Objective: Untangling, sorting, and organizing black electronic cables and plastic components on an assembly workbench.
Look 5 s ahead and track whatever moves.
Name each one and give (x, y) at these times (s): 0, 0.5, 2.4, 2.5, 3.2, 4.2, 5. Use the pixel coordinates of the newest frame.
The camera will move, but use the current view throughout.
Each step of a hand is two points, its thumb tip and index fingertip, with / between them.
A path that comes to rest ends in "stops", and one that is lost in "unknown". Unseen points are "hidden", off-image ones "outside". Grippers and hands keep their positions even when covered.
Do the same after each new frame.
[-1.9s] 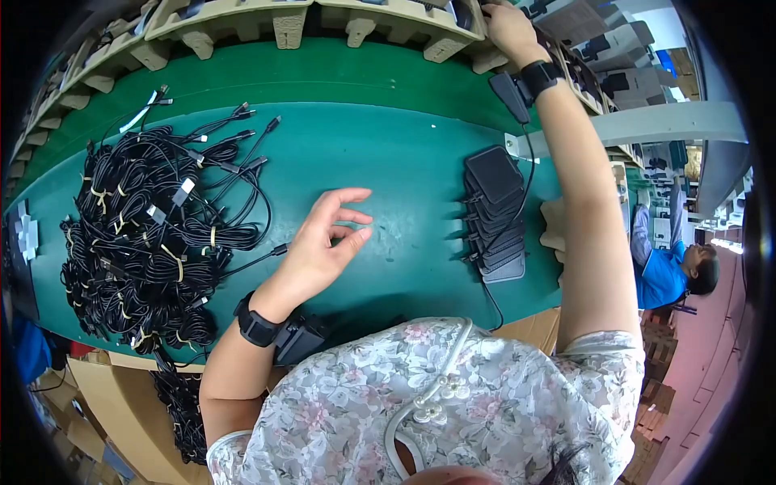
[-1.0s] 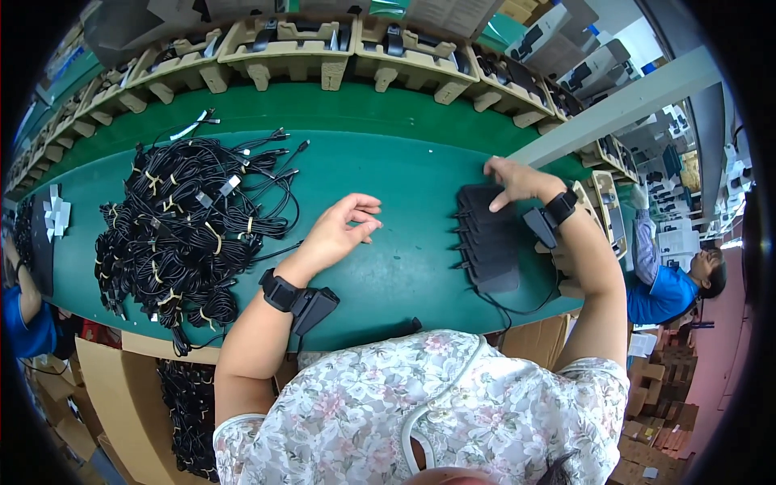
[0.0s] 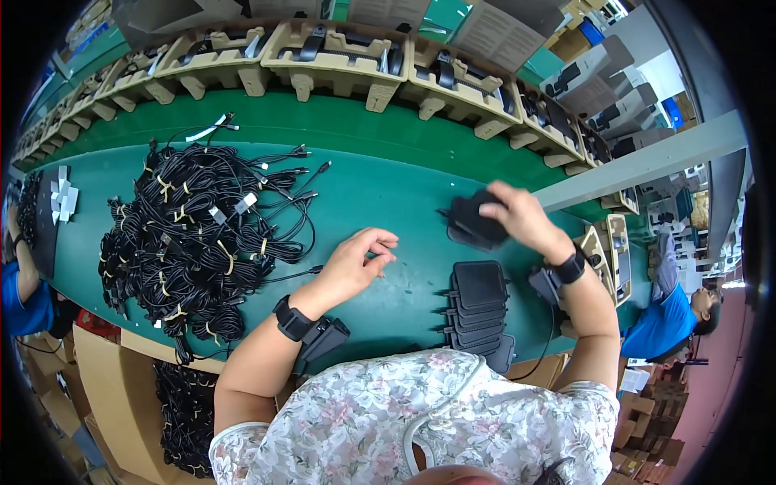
black square pad: (484, 215) (500, 69) (502, 93) stops
black square pad: (470, 233) (457, 193) (457, 193) (457, 193) (457, 193) (457, 193) (385, 203)
coiled black cable: hidden hidden (380, 227) (387, 219) (467, 64) hidden hidden
left hand: (384, 258)/(395, 241) (380, 261)/(393, 245) (385, 224)/(385, 196) (397, 237)/(397, 204) (373, 244)/(375, 206) (375, 242)/(380, 217) (361, 198)/(378, 200)
right hand: (482, 215)/(489, 191) (514, 55)/(517, 54) (402, 212)/(395, 192) (406, 228)/(394, 204) (465, 62)/(473, 63) (463, 134)/(467, 117) (417, 223)/(405, 195)

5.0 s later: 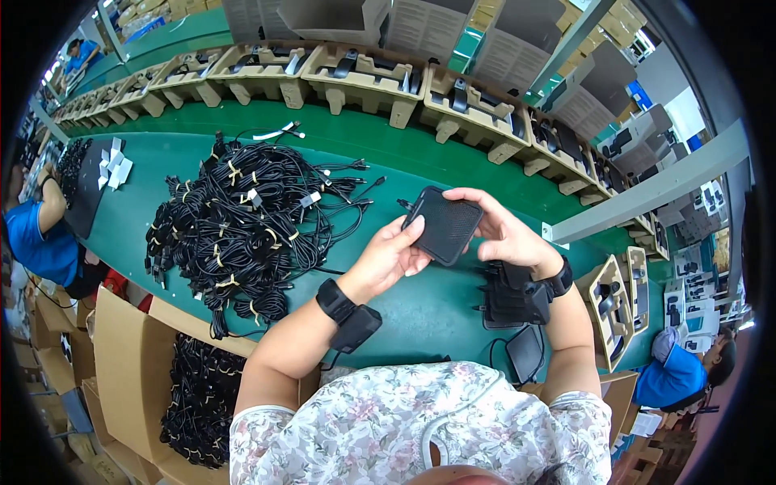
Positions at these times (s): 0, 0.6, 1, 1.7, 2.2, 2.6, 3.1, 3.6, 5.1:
black square pad: (441, 226) (519, 97) (511, 108) hidden hidden (529, 121) stops
coiled black cable: hidden hidden hidden hidden (364, 114) (412, 200) (498, 94) hidden hidden
left hand: (419, 220)/(433, 226) (426, 236)/(434, 247) (439, 234)/(446, 242) (452, 230)/(460, 234) (424, 195)/(416, 179) (412, 198)/(418, 191) (421, 219)/(417, 204) (422, 224)/(421, 213) (417, 245)/(419, 235)
right hand: (469, 245)/(460, 220) (526, 92)/(535, 92) (522, 110)/(533, 97) (252, 174)/(247, 161) (366, 127)/(369, 128) (421, 204)/(416, 180) (504, 97)/(510, 89) (480, 82)/(489, 84) (513, 233)/(500, 191)

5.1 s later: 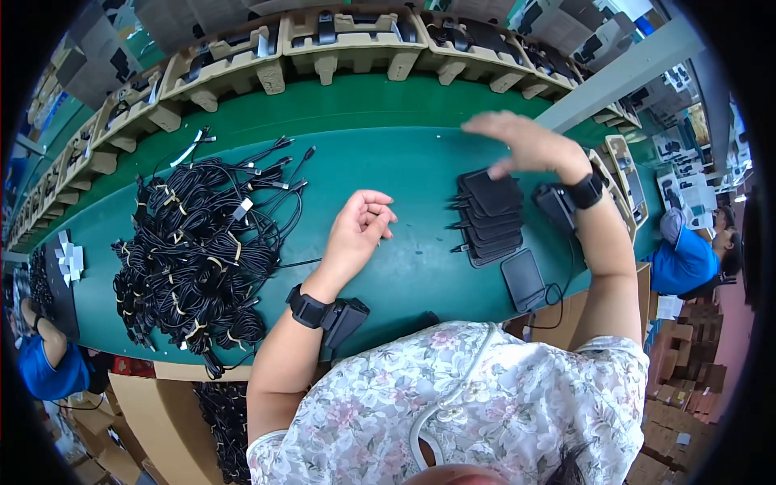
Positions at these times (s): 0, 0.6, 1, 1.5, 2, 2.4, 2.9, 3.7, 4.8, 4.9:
black square pad: (493, 192) (455, 135) (408, 4) (398, 16) (416, 15) (429, 14) (445, 14) stops
coiled black cable: hidden hidden hidden hidden hidden (195, 189) (317, 105) (397, 1) hidden hidden
left hand: (386, 214)/(386, 201) (387, 217)/(388, 206) (387, 221)/(389, 210) (395, 217)/(395, 202) (400, 203)/(402, 195) (406, 197)/(405, 180) (367, 159)/(368, 150) (379, 180)/(374, 173) (383, 190)/(379, 182) (383, 189)/(380, 181)
right hand: (497, 170)/(470, 125) (465, 140)/(474, 124) outside (410, 19)/(430, 16) (391, 3)/outside (200, 186)/(189, 176) (333, 110)/(332, 114) (397, 2)/outside (388, 16)/(389, 14) (390, 16)/(389, 14)

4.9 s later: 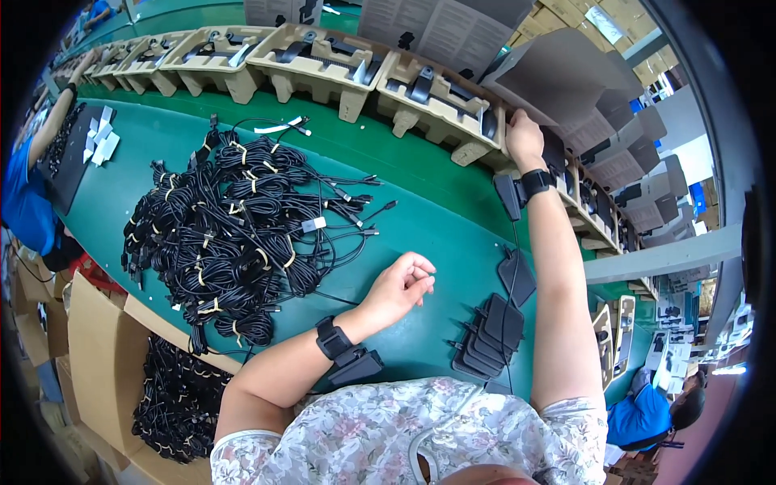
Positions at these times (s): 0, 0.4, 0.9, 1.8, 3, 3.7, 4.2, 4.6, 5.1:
black square pad: (515, 278) (515, 278) (505, 251) (503, 95) hidden (498, 123) stops
coiled black cable: hidden hidden hidden hidden (244, 160) (409, 149) (429, 183) (484, 84) (463, 80)
left hand: (431, 279)/(431, 270) (430, 275)/(430, 266) (430, 266)/(429, 253) (406, 235)/(416, 244) (417, 230)/(424, 249) (415, 218)/(419, 207) (416, 233)/(416, 211) (416, 246)/(411, 217) (415, 243)/(414, 218)
right hand: (509, 124)/(509, 121) (531, 210)/(535, 196) (496, 249)/(506, 219) (513, 94)/(522, 98) (250, 163)/(249, 147) (411, 144)/(395, 149) (429, 197)/(428, 172) (478, 85)/(489, 79) (459, 85)/(474, 87)

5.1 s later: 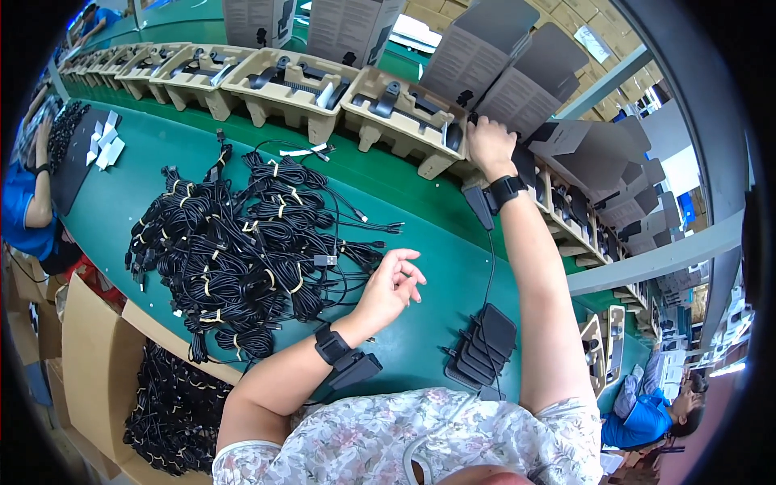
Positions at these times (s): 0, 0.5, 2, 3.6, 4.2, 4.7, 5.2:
black square pad: (497, 331) (497, 331) (491, 122) (469, 142) stops
coiled black cable: hidden hidden hidden (431, 200) (489, 115) (440, 104) (449, 114)
left hand: (415, 279)/(416, 254) (414, 281)/(419, 263) (412, 281)/(418, 271) (409, 237)/(408, 219) (414, 263)/(413, 242) (414, 271)/(415, 252) (414, 273)/(418, 255)
right hand: (470, 125)/(485, 127) (474, 123)/(484, 117) (501, 124)/(500, 135) (438, 207)/(430, 200) (489, 123)/(493, 105) (435, 109)/(450, 112) (442, 119)/(453, 122)

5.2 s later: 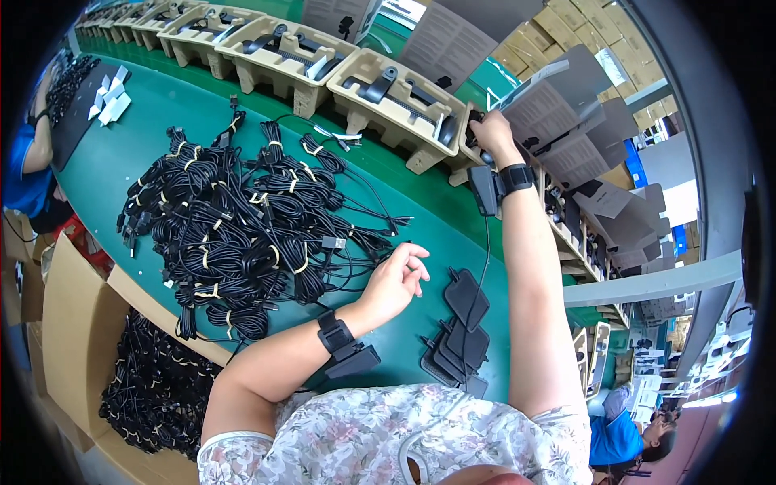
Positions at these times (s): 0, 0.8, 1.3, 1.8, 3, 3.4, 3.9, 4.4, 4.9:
black square pad: (467, 298) (467, 298) (447, 275) (481, 116) (466, 136) stops
coiled black cable: (323, 153) (323, 153) (323, 153) (323, 153) (372, 148) (450, 207) (386, 224) (404, 201) (496, 84)
left hand: (418, 275)/(425, 257) (413, 278)/(423, 262) (417, 276)/(445, 255) (414, 260)/(412, 233) (435, 274)/(436, 260) (410, 222)/(415, 221) (415, 242)/(421, 239) (400, 237)/(407, 212) (420, 249)/(417, 206)
right hand: (469, 121)/(478, 127) (481, 247)/(500, 219) (457, 266)/(455, 240) (491, 125)/(490, 141) (377, 145)/(373, 152) (459, 216)/(449, 212) (409, 237)/(395, 211) (405, 212)/(410, 192) (484, 93)/(493, 89)

